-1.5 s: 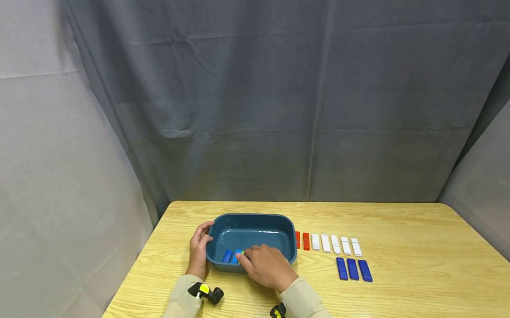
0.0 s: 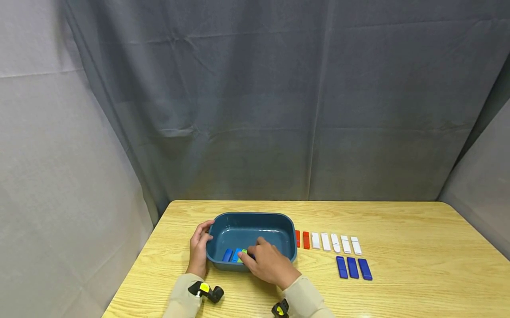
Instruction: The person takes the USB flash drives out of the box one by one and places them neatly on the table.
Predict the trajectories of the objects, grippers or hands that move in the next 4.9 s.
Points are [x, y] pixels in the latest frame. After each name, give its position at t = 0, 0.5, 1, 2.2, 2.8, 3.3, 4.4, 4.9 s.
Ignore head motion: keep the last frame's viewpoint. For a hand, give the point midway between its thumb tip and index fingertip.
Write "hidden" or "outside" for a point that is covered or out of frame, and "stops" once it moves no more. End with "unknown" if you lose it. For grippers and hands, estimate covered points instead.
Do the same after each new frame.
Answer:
dark blue USB flash drive: hidden [252, 255] [255, 248] [255, 246] [282, 246] [315, 250] [331, 262] [330, 263]
right hand: [250, 256] [252, 255] [256, 248] [260, 242] [283, 244] [316, 248] [333, 259] [333, 261]

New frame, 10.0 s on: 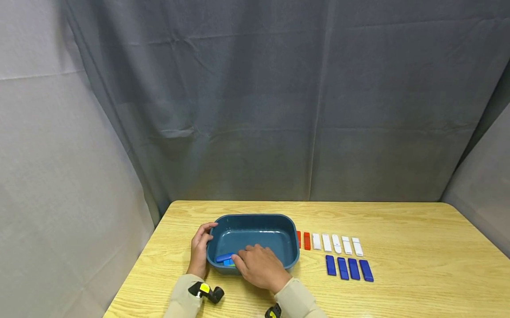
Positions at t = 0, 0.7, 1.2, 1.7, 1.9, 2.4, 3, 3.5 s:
green USB flash drive: hidden hidden [235, 263] [236, 260] [237, 255] [240, 245] [249, 244] [275, 253]
right hand: [243, 257] [245, 265] [243, 265] [245, 262] [246, 257] [246, 240] [255, 243] [281, 250]

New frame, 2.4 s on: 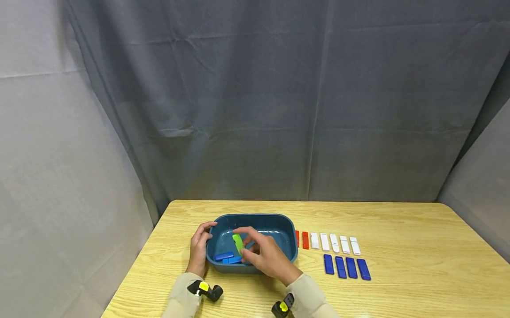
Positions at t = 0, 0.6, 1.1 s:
green USB flash drive: [239, 244] [248, 243] [274, 251]
right hand: [245, 239] [254, 241] [280, 249]

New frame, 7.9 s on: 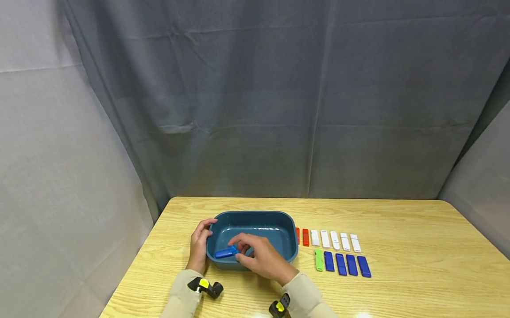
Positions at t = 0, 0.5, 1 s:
light blue USB flash drive: [234, 250] [240, 241] [268, 233]
right hand: [240, 248] [246, 238] [273, 231]

